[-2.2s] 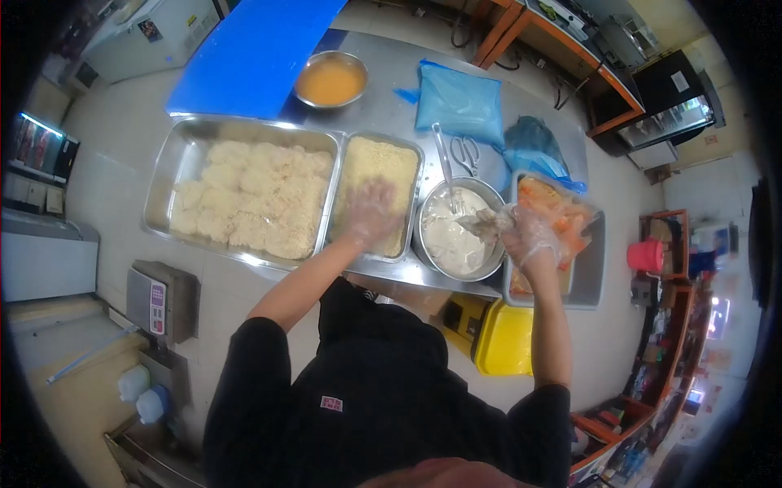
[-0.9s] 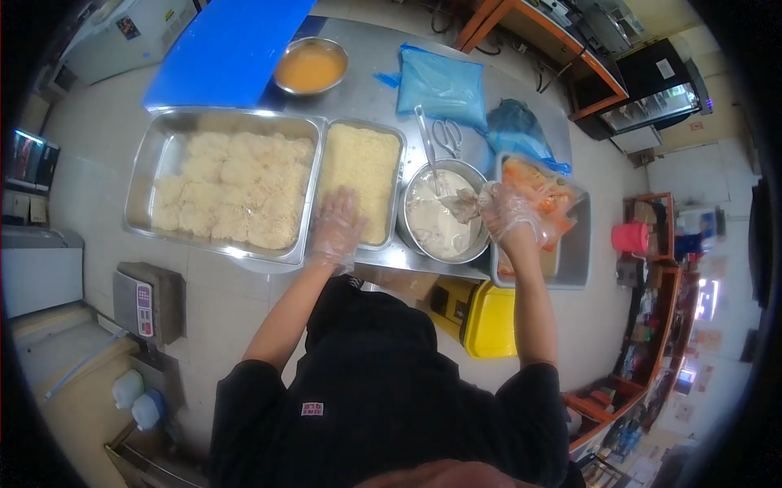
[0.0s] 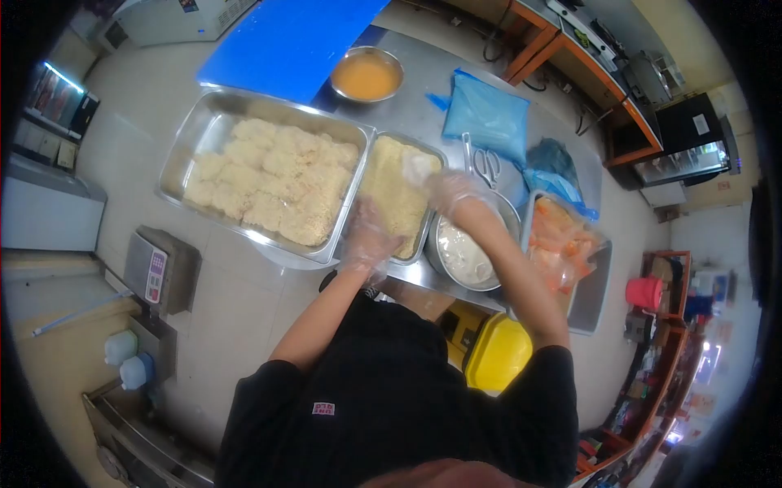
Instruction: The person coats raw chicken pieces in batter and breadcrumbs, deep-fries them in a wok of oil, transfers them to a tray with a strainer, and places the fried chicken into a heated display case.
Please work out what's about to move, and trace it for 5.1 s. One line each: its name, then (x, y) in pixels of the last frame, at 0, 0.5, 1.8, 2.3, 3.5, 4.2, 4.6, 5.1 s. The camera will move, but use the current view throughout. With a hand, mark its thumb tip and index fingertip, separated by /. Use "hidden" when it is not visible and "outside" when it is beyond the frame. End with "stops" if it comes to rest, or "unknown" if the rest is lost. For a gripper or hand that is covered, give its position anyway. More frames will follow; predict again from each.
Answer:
coated chicken piece: (419, 168) (403, 174) hidden hidden (414, 175) (409, 183) (407, 188) (414, 176)
left hand: (403, 235)/(371, 198) (398, 204)/(381, 187) (422, 208)/(415, 179) (421, 202)/(426, 168) (422, 187)/(420, 168) (412, 197)/(403, 175) (413, 196)/(410, 180) (402, 226)/(386, 199)
right hand: (435, 190)/(443, 190) (498, 233)/(505, 228) (495, 243)/(499, 238) (503, 251)/(507, 246) (508, 264)/(511, 256) (495, 259)/(497, 254) stops

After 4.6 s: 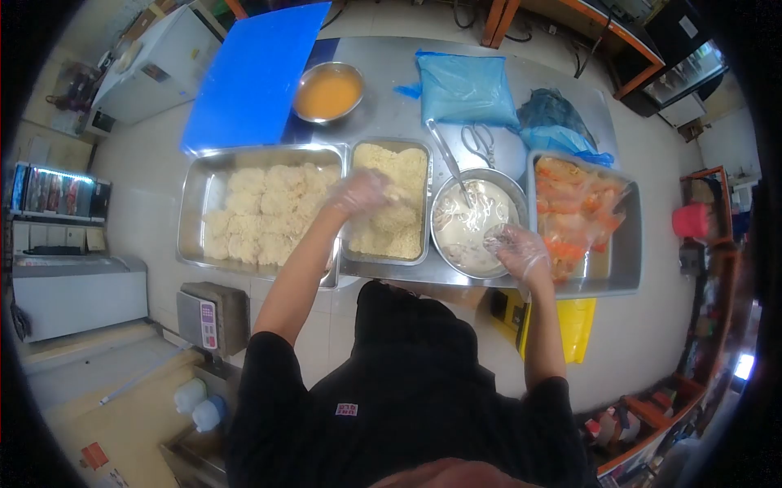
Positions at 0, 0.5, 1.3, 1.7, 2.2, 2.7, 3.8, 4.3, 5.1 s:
coated chicken piece: (391, 193) (395, 179) (387, 173) (383, 169) (379, 178) (201, 190) hidden hidden hidden
left hand: (395, 202)/(390, 185) (397, 232)/(374, 209) (421, 170)/(404, 148) (393, 178)/(383, 170) (375, 178)/(370, 167) (197, 182)/(196, 182) (327, 205)/(323, 180) (356, 240)/(351, 219) (353, 240)/(349, 222)
right hand: (493, 246)/(498, 235) (490, 245)/(494, 238) (494, 252)/(503, 240) (497, 248)/(501, 241) (485, 250)/(492, 239) (480, 217)/(481, 211) (494, 237)/(498, 239) (500, 221)/(505, 221) (490, 220)/(501, 209)

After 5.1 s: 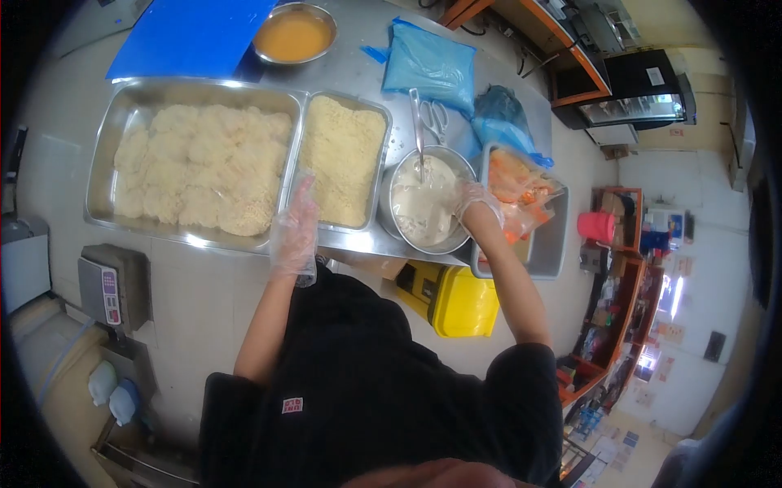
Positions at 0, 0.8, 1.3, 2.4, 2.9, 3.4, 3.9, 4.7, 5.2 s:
coated chicken piece: hidden hidden (435, 194) (438, 204) (439, 203) (445, 210) (449, 204) (379, 135) (348, 146)
left hand: (313, 203)/(307, 181) (315, 201)/(311, 179) (315, 208)/(308, 181) (372, 196)/(366, 171) (368, 181)/(356, 153) (362, 160)/(351, 131) (364, 153)/(364, 128) (358, 207)/(306, 167) (341, 174)/(318, 156)
right hand: (451, 199)/(460, 189) (422, 208)/(435, 194) (436, 197)/(436, 188) (450, 207)/(453, 197) (450, 213)/(449, 202) (464, 223)/(446, 213) (464, 213)/(459, 205) (394, 154)/(393, 141) (462, 198)/(468, 184)

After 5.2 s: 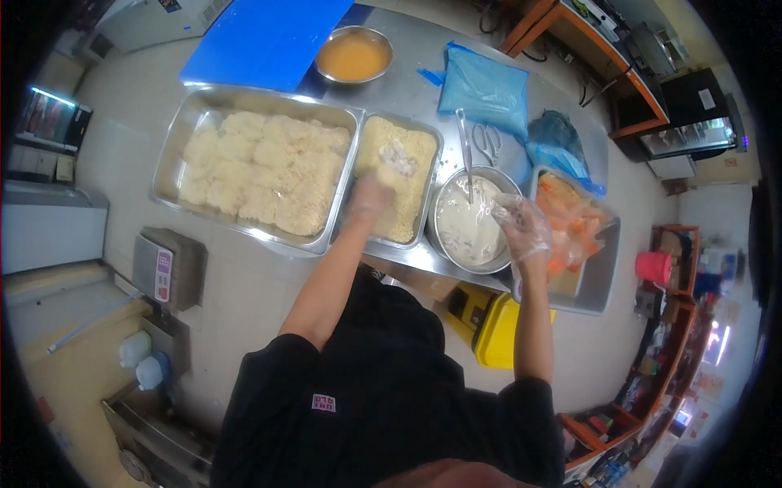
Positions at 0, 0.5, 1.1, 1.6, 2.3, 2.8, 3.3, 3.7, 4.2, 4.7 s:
coated chicken piece: (397, 159) (397, 159) hidden hidden hidden (410, 162) (397, 163) (398, 174) (403, 169) (256, 126)
left hand: (393, 188)/(373, 169) (393, 181)/(385, 163) (413, 185)/(394, 153) (402, 179)/(409, 150) (427, 165)/(429, 139) (423, 167)/(414, 154) (410, 166)/(408, 152) (404, 184)/(393, 175) (409, 181)/(403, 162) (260, 119)/(263, 120)
right hand: (500, 215)/(507, 202) (490, 223)/(496, 212) (490, 225)/(497, 215) (496, 230)/(501, 221) (502, 243)/(507, 231) (499, 242)/(504, 230) (496, 234)/(499, 224) (491, 237)/(494, 225) (486, 236)/(489, 225) (484, 211)/(489, 199)

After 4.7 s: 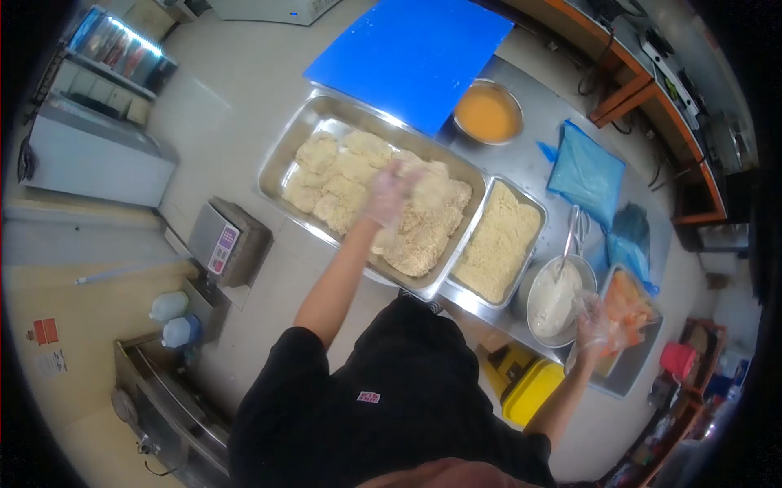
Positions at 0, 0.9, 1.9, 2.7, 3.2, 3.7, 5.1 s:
left hand: (425, 173)/(415, 166) (500, 228)/(503, 230) (574, 288)/(582, 304) (535, 322)/(550, 324) (521, 322)/(544, 328) (327, 280)/(361, 299) (216, 1)/outside
right hand: (576, 305)/(582, 295) (577, 292)/(597, 286) (574, 301)/(580, 296) (535, 337)/(539, 327) (525, 339)/(530, 328) (512, 338)/(500, 342) outside

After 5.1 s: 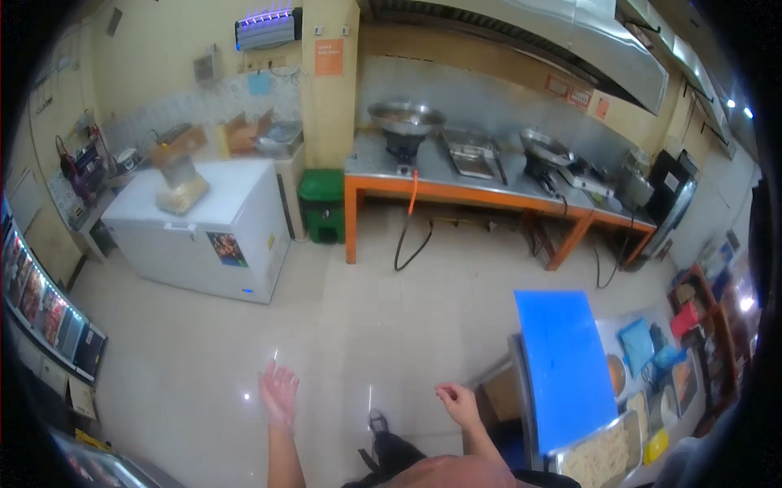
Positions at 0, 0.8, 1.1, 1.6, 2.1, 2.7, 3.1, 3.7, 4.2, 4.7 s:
round mesh strainer with handle: hidden hidden hidden hidden hidden hidden (460, 134) (460, 134) (471, 122) (433, 93)
left hand: (259, 377)/(273, 364) (269, 344)/(269, 353) (264, 249)/(269, 256) (271, 271)/(276, 281) (276, 255)/(281, 265) (285, 246)/(288, 256) (320, 214)/(319, 223) (367, 260)/(367, 271) (362, 241)/(362, 251) (352, 239)/(353, 249)
right hand: (442, 390)/(440, 389) (388, 193)/(386, 193) (403, 176)/(402, 176) (406, 172)/(411, 169) (406, 172)/(410, 169) (443, 185)/(443, 188) (465, 155)/(470, 158) (471, 149)/(473, 145) (490, 137)/(490, 138) (463, 104)/(463, 105)

